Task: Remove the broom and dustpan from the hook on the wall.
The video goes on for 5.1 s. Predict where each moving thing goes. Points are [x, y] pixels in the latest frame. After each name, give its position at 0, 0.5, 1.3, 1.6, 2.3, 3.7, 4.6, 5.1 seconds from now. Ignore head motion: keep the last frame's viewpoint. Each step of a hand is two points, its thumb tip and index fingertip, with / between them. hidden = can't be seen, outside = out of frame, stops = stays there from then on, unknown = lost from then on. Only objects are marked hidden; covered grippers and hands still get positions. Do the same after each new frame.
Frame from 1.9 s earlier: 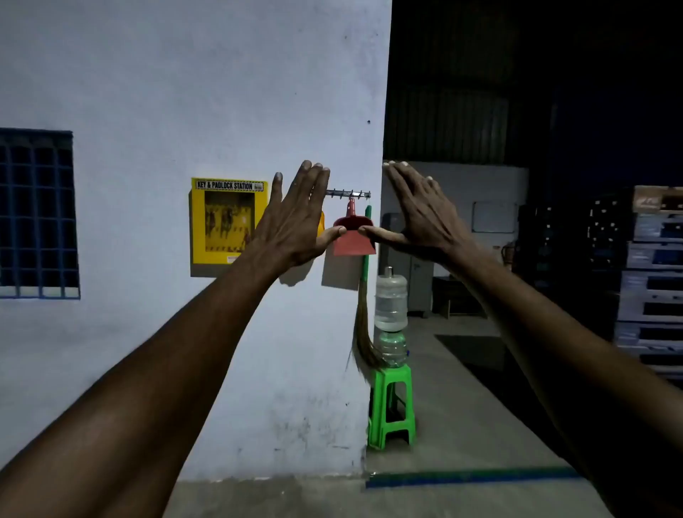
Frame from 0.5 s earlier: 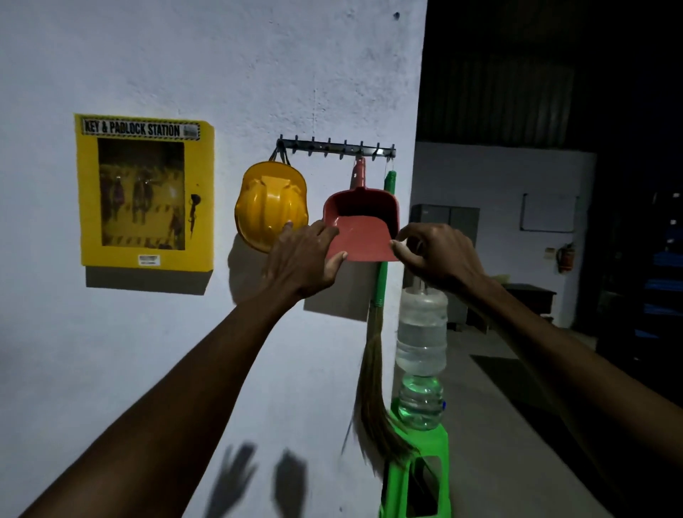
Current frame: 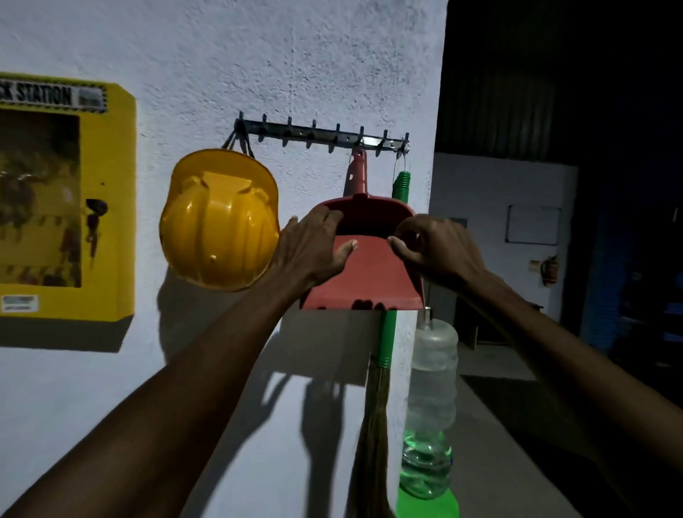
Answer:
red plastic dustpan: [363, 251] [365, 253] [361, 237] [360, 229] [370, 226] [334, 344] [352, 321] [349, 412]
grass broom with green handle: [384, 358] [384, 358] [384, 358] [384, 358] [384, 358] [384, 358] [378, 312] [328, 401]
left hand: [354, 240]/[338, 211] [364, 197]/[344, 186] [364, 178]/[352, 173] [360, 182]/[350, 166] [364, 164]/[346, 151] [341, 231]/[352, 228] [388, 210]/[370, 211] [368, 304]/[356, 302]
right hand: [391, 237]/[399, 242] [382, 199]/[388, 193] [380, 187]/[398, 198] [377, 180]/[393, 187] [386, 175]/[396, 182] [397, 235]/[405, 233] [399, 169]/[399, 184] [346, 229]/[353, 223]

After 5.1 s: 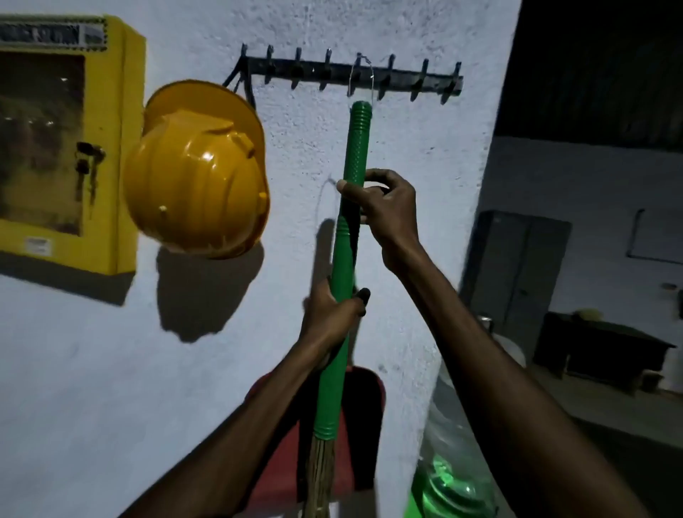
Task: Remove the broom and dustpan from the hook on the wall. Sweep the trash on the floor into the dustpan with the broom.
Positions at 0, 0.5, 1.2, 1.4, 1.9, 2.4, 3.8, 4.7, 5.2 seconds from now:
red plastic dustpan: [299, 438] outside hidden hidden hidden hidden hidden hidden hidden
grass broom with green handle: [329, 406] outside hidden hidden hidden hidden hidden hidden hidden
left hand: [368, 296]/[354, 290] [174, 372]/[175, 372] unknown
right hand: [339, 187]/[359, 182] [126, 351]/[159, 334] unknown

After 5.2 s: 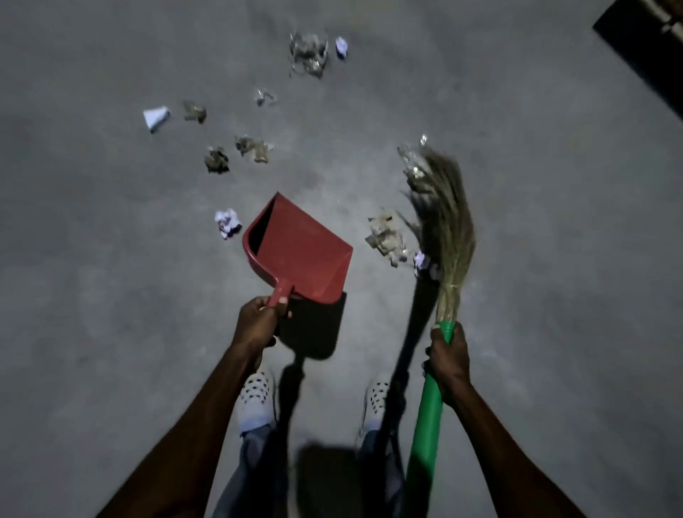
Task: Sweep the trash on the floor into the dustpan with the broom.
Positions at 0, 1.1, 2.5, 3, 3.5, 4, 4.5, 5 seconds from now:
red plastic dustpan: [299, 250] [295, 227] [245, 197] [282, 171] [300, 125] [287, 107] [275, 122] [270, 131]
grass broom with green handle: [446, 320] [378, 278] [397, 224] [428, 185] [410, 142] [391, 85] [361, 120] [387, 119]
small crumpled white paper ball: [419, 260] [357, 210] [338, 181] stops
tangled clear plastic wad: [308, 53] [308, 53] [308, 53] [308, 53] [308, 53] [307, 45] [271, 68] [245, 86]
crumpled clear tape wrapper: [387, 239] [333, 202] [341, 199] stops
strip of brownish clear tape: [414, 169] [414, 169] [324, 109] [337, 104] [297, 71] [277, 79] [260, 86] [260, 86]
left hand: [286, 290]/[286, 306] [290, 272]/[294, 272] [239, 241]/[244, 248] [278, 211]/[280, 219] [307, 168]/[309, 171] [292, 151]/[293, 148] [279, 162]/[281, 164] [280, 171]/[283, 173]
right hand: [434, 330]/[438, 325] [372, 281]/[371, 279] [389, 230]/[390, 229] [421, 191]/[426, 194] [407, 146]/[405, 145] [386, 88]/[392, 87] [364, 130]/[364, 118] [388, 134]/[392, 113]

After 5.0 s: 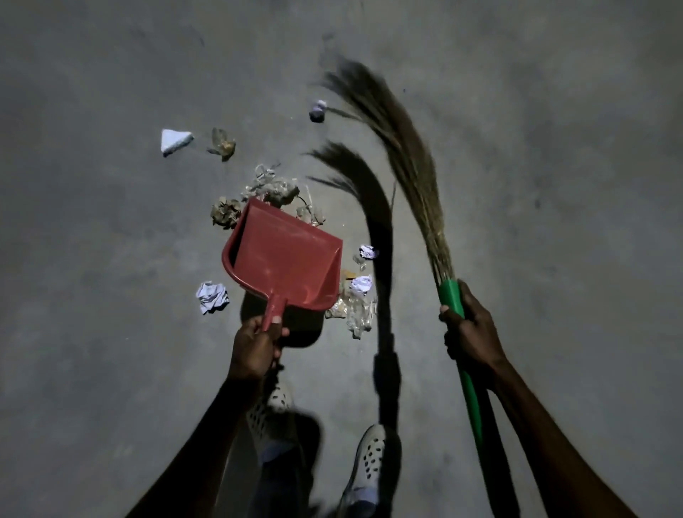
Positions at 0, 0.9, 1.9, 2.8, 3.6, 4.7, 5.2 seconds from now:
red plastic dustpan: [283, 256] [272, 247] [227, 244] [245, 235] [180, 247] [179, 283] [224, 369]
grass broom with green handle: [448, 283] [403, 271] [376, 273] [372, 193] [306, 191] [347, 257] [375, 344]
small crumpled white paper ball: [318, 110] [313, 99] [296, 103] [303, 120] hidden [276, 211] [276, 211]
tangled clear plastic wad: [271, 188] [271, 188] [251, 194] hidden hidden [250, 213] [250, 213]
left hand: [277, 317]/[281, 323] [265, 311]/[268, 314] [218, 305]/[221, 311] [231, 290]/[232, 296] [188, 319]/[193, 316] [185, 348]/[192, 355] [218, 440]/[226, 447]
right hand: [444, 309]/[458, 276] [400, 294]/[397, 272] [379, 287]/[384, 261] [373, 211]/[377, 203] [308, 215]/[316, 179] [357, 280]/[355, 249] [380, 365]/[381, 339]

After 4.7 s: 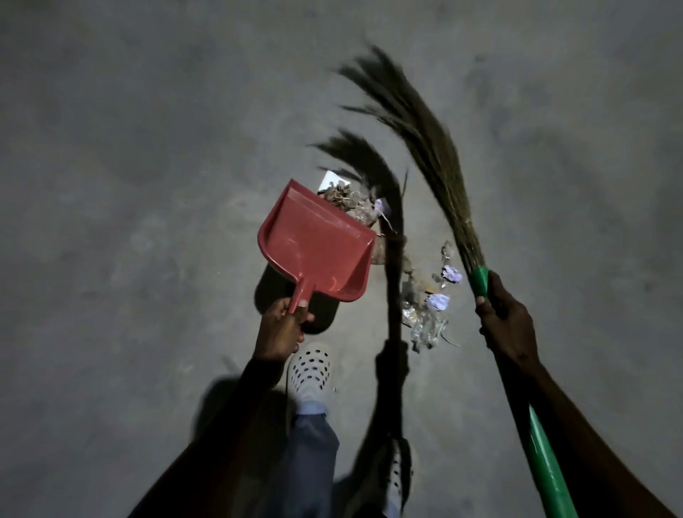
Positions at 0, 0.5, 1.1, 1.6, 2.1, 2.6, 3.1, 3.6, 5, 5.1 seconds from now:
red plastic dustpan: [317, 242] [335, 332] [315, 354] [234, 342] [186, 323] [147, 381] [150, 376] [189, 330] [219, 338] [225, 341]
grass broom with green handle: [478, 272] [463, 363] [487, 466] [319, 448] [354, 434] [266, 435] [290, 434] [266, 338] [338, 413] [359, 420]
large crumpled white paper ball: [300, 262] [300, 262] [300, 262] [300, 262] [300, 262] [300, 262] [310, 252] hidden [310, 229] [310, 229]
small crumpled white paper ball: [438, 302] [438, 302] [438, 302] [425, 280] [387, 216] stops
crumpled clear tape wrapper: [427, 328] [427, 328] [427, 328] [380, 314] [289, 321] stops
left hand: [305, 300]/[305, 309] [312, 392]/[315, 402] [278, 409]/[280, 413] [191, 395]/[194, 399] [149, 388]/[158, 387] [127, 417]/[129, 446] [130, 413]/[134, 439] [164, 369]/[170, 383] [190, 376]/[191, 397] [196, 379]/[196, 399]
right hand: [480, 298]/[490, 268] [465, 385]/[468, 361] [481, 491]/[490, 464] [304, 466]/[303, 450] [338, 460]/[372, 436] [264, 464]/[280, 424] [285, 463]/[306, 427] [261, 351]/[276, 329] [339, 447]/[339, 412] [359, 457]/[362, 419]

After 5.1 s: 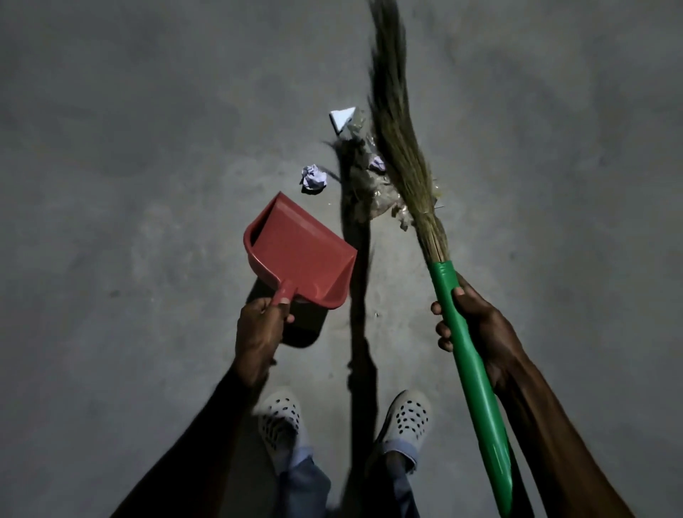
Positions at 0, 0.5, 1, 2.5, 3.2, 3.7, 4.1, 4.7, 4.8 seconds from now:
red plastic dustpan: [300, 252] [326, 266] [327, 270] [380, 250] [382, 231] [382, 228] [378, 231] [378, 221] [378, 224]
grass broom with green handle: [441, 267] [470, 321] [449, 308] [495, 213] [491, 233] [495, 254] [505, 278] [523, 265] [518, 261]
white triangular foam piece: [341, 119] [341, 119] [341, 119] [341, 119] [341, 119] [324, 138] [336, 146] stops
large crumpled white paper ball: [313, 178] [313, 178] [313, 178] [313, 178] [313, 178] [313, 178] [304, 192] [327, 196] [327, 196]
small crumpled white paper ball: [377, 163] [377, 163] [377, 163] [377, 163] [377, 163] [366, 170] [366, 176] [375, 159] [375, 159]
small crumpled white paper ball: [378, 153] [378, 153] [378, 153] [378, 153] [384, 153] [377, 171] [382, 182] [411, 185] [417, 186]
small crumpled white paper ball: hidden hidden hidden [431, 165] [421, 168] [405, 194] [398, 218] [413, 186] [413, 186]
tangled clear plastic wad: [344, 148] [344, 148] [363, 153] [379, 180] [379, 180] [370, 177] [353, 181] [349, 177] [349, 177]
crumpled clear tape wrapper: [359, 208] [359, 208] [359, 208] [359, 208] [359, 208] [459, 211] [460, 229] hidden hidden
strip of brownish clear tape: [379, 198] [379, 198] [372, 202] [396, 200] [396, 200] [401, 200] [393, 214] [367, 208] [368, 210]
crumpled brown tape ball: [331, 144] [331, 144] [331, 144] [331, 144] [331, 144] [310, 153] hidden hidden hidden
left hand: [285, 290]/[289, 309] [311, 299]/[312, 324] [310, 310]/[314, 329] [384, 270]/[388, 296] [384, 250]/[383, 277] [378, 243]/[377, 265] [379, 244]/[379, 264] [372, 263]/[375, 279] [372, 268]/[373, 282]
right hand: [452, 291]/[442, 269] [470, 339]/[473, 321] [450, 329]/[454, 306] [498, 224]/[498, 207] [497, 244]/[496, 226] [506, 267]/[499, 245] [518, 290]/[508, 269] [536, 284]/[532, 258] [528, 277]/[527, 251]

